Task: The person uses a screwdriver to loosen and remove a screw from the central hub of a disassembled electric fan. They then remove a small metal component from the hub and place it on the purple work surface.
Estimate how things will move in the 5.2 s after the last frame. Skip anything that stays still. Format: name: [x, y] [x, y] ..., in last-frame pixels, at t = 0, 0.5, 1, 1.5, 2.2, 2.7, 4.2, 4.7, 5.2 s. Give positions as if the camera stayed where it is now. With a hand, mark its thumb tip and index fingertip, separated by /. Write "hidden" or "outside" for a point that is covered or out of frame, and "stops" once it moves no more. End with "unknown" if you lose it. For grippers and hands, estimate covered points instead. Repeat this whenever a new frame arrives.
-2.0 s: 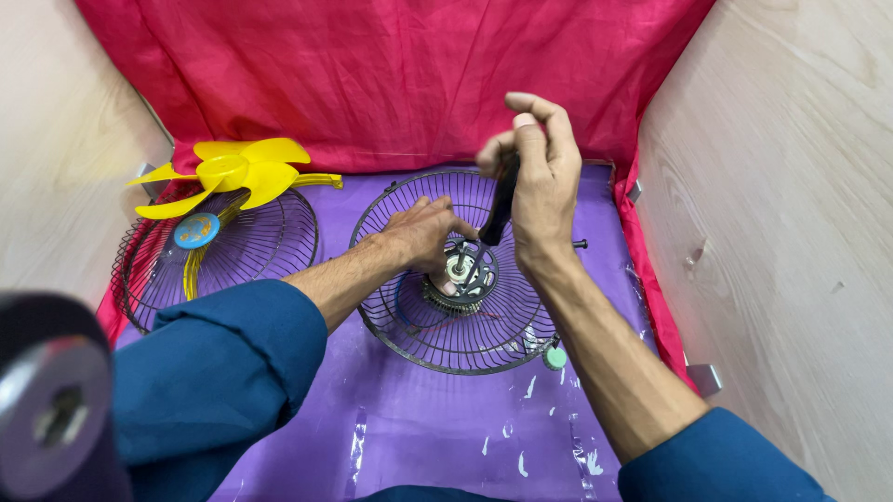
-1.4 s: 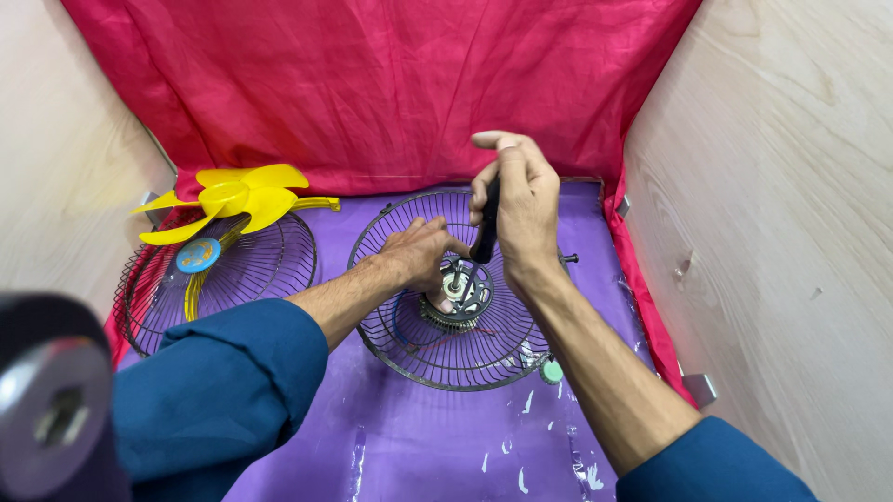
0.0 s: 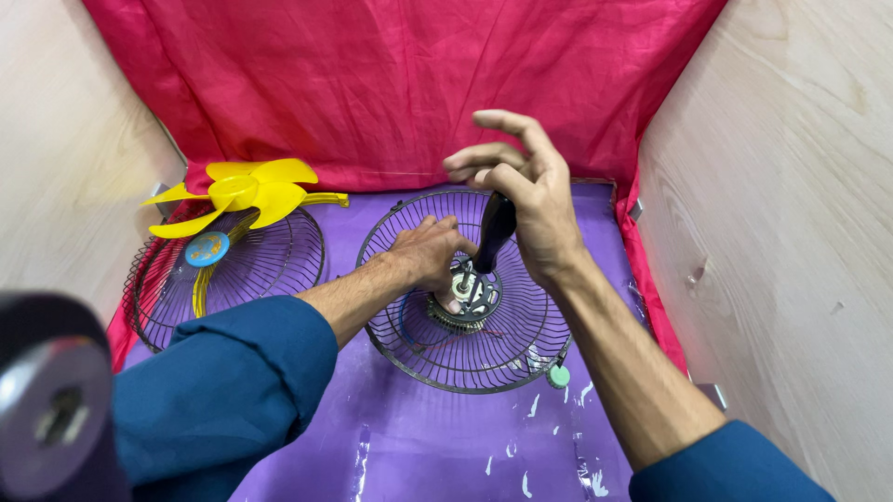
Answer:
right hand: [490, 158]/[466, 137] [484, 163]/[478, 130] [503, 142]/[482, 136] [478, 154]/[455, 149] [520, 159]/[482, 144] [519, 147]/[483, 147] [509, 136]/[483, 156] stops

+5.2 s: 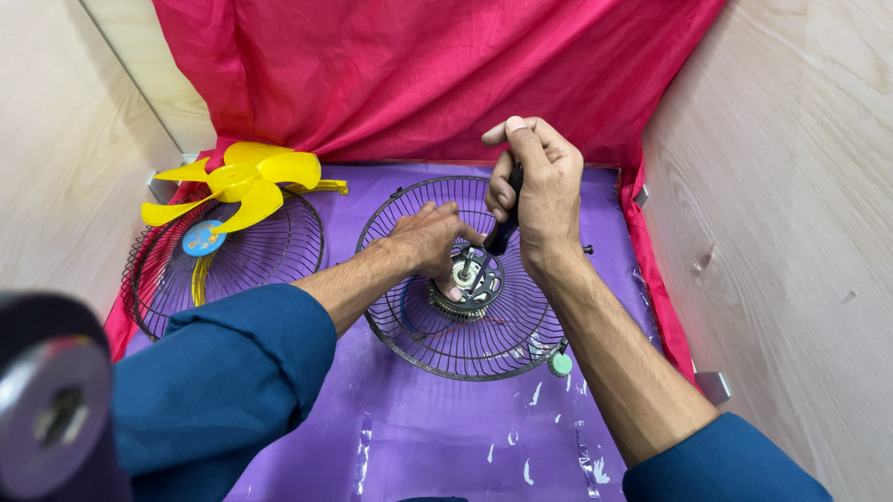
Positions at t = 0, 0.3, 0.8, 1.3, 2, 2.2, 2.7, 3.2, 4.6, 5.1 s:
black-handled screwdriver: [500, 237] [501, 238] [499, 241] [494, 248] [483, 257] [502, 239] [492, 241] stops
right hand: [517, 122]/[489, 142] [518, 122]/[491, 143] [538, 114]/[506, 131] [467, 168]/[422, 153] [457, 180]/[415, 162] [536, 114]/[502, 131] [481, 151]/[443, 167] [498, 164]/[461, 175] [489, 139]/[451, 139] [517, 110]/[488, 136]

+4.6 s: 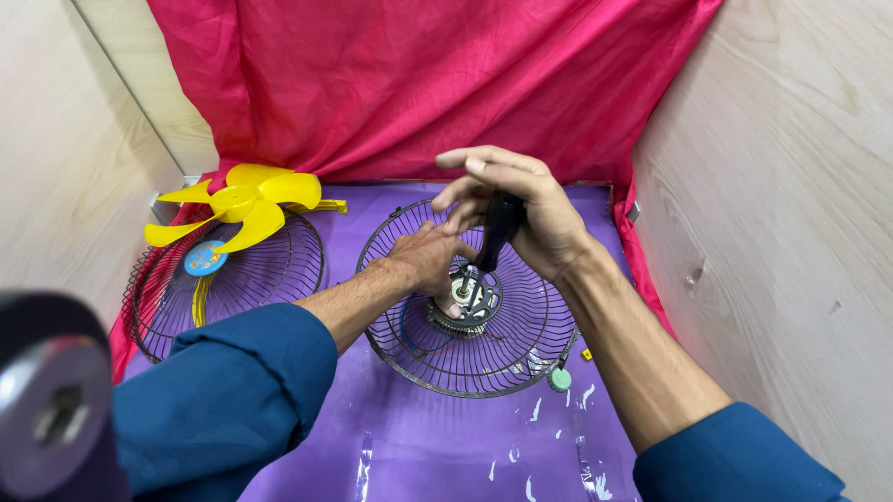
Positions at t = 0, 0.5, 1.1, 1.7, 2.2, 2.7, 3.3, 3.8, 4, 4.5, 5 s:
right hand: [480, 163]/[445, 163] [506, 135]/[480, 159] [522, 134]/[490, 165] [479, 157]/[454, 163] [470, 206]/[423, 192] [476, 150]/[459, 185] [510, 151]/[474, 158] [474, 166]/[439, 165] [498, 127]/[470, 136] [497, 155]/[461, 121] [524, 145]/[502, 128]

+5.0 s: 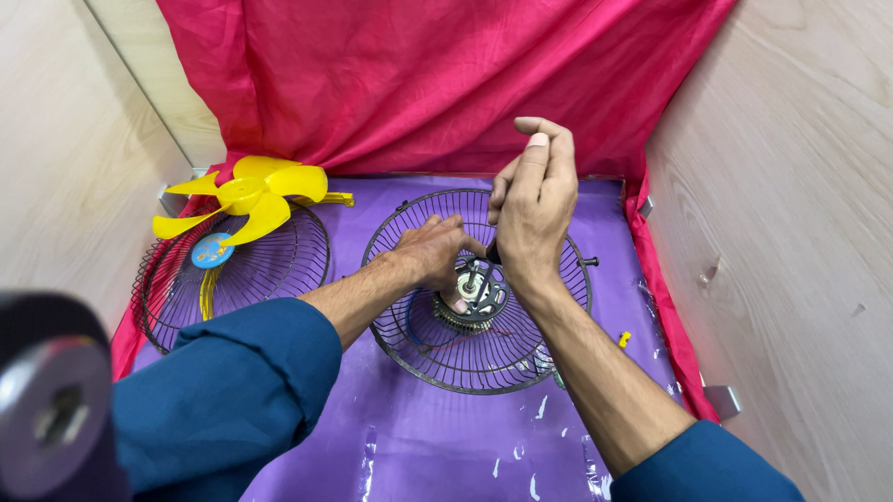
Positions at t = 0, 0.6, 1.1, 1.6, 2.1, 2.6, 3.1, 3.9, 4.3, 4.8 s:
right hand: [533, 138]/[511, 121] [516, 139]/[499, 141] [474, 158]/[445, 159] [478, 173]/[441, 184] [504, 150]/[485, 137] [498, 158]/[479, 149] [470, 221]/[423, 214] [486, 208]/[429, 205] [516, 142]/[484, 168] [508, 174]/[450, 150]

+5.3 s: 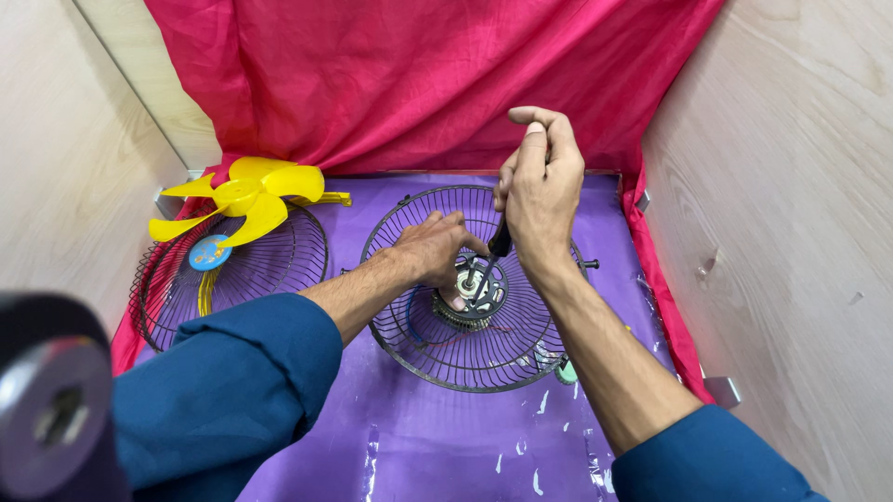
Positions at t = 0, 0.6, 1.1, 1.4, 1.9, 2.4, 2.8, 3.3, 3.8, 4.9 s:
black-handled screwdriver: [501, 240] [501, 261] [488, 242] [493, 259] [475, 250] [498, 239] [499, 256] [495, 240] [493, 242] [498, 235]
right hand: [527, 126]/[503, 114] [496, 209]/[445, 197] [479, 158]/[440, 132] [482, 178]/[427, 186] [437, 152]/[413, 163] [498, 130]/[475, 132] [480, 199]/[436, 198] [495, 123]/[472, 118] [481, 153]/[451, 164] [528, 128]/[494, 141]

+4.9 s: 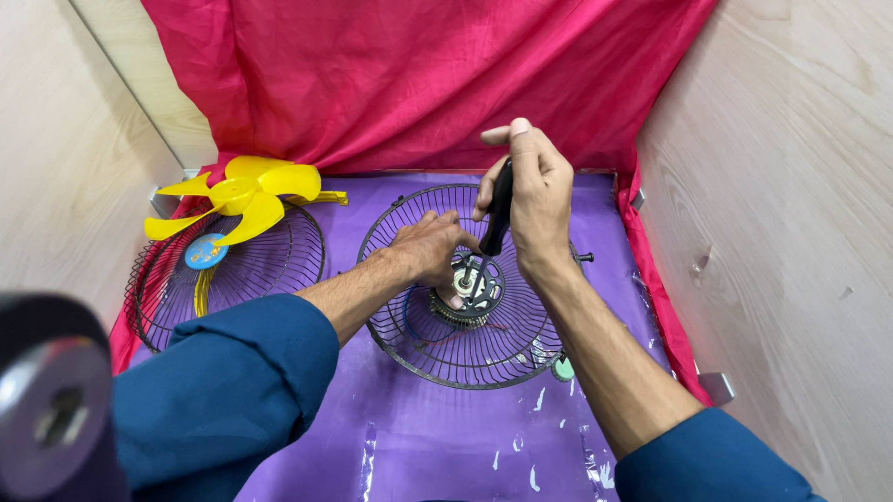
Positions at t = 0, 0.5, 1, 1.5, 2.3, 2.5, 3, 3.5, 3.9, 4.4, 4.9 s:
black-handled screwdriver: [494, 234] [493, 237] [487, 247] [499, 235] [491, 244] [500, 255] [485, 244] [499, 240] [503, 239] [489, 242] [494, 247]
right hand: [522, 127]/[489, 140] [495, 141]/[465, 149] [468, 176]/[435, 176] [512, 127]/[478, 135] [486, 144]/[451, 156] [495, 192]/[446, 204] [483, 128]/[453, 135] [511, 142]/[480, 157] [506, 152]/[467, 138] [511, 130]/[484, 146] [484, 195]/[433, 186]

